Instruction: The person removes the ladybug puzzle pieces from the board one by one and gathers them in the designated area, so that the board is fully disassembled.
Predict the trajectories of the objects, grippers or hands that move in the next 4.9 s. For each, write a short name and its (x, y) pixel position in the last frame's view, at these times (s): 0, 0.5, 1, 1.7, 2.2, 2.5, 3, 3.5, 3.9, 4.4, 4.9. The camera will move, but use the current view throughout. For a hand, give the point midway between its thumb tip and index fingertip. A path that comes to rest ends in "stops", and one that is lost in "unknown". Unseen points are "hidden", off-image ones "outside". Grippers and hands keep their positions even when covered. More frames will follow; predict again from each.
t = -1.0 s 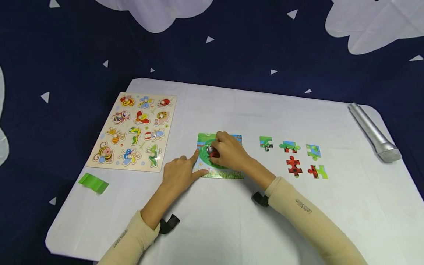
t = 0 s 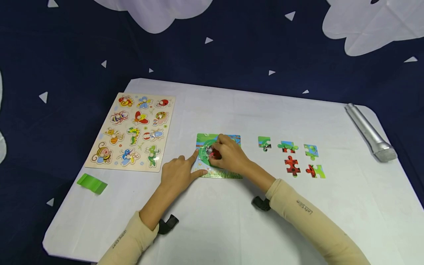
green jigsaw piece with ladybug head: (208, 153) (207, 153) (206, 153) (206, 152) (206, 152) (204, 152) (204, 152) (208, 148) (243, 153) (267, 160) (269, 160)
right hand: (211, 155) (207, 162) (206, 162) (207, 157) (207, 159) (202, 154) (200, 155) (204, 149) (238, 157) (261, 163) (244, 165)

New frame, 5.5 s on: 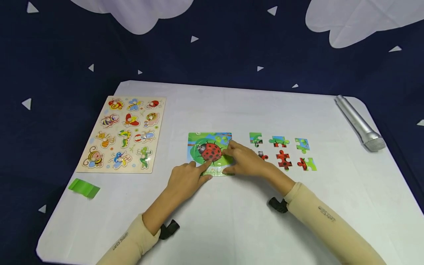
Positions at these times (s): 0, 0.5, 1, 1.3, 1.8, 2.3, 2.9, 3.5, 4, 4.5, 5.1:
light green and white corner jigsaw piece: (224, 166) (224, 165) (225, 164) (239, 165) (301, 182) (315, 183) stops
jigsaw edge piece with ladybug legs: (213, 168) (213, 168) (213, 168) (213, 168) (213, 168) (213, 168) (213, 168) (210, 166) (210, 166) (227, 164) (281, 179)
left hand: (213, 169) (214, 169) (214, 169) (214, 169) (213, 170) (213, 169) (200, 168) (196, 169) stops
right hand: (223, 165) (223, 164) (226, 164) (240, 166) (300, 182) (311, 183) (241, 168) (215, 166) (217, 166) (234, 166) (288, 180)

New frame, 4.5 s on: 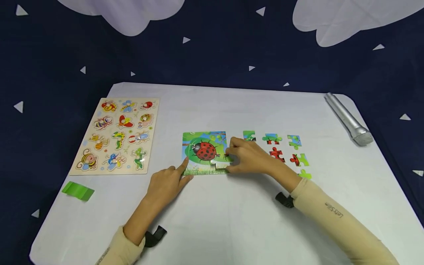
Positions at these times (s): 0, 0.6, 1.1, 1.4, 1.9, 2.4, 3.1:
jigsaw edge piece with ladybug legs: (221, 162) (274, 175) (280, 175) (279, 179) stops
white and green grassy corner jigsaw piece: (192, 166) (192, 166) (192, 166) (192, 166) (192, 166) (192, 165) (227, 168)
right hand: (228, 165) (281, 176) (275, 174) (238, 167) (195, 164) (193, 164) (229, 168)

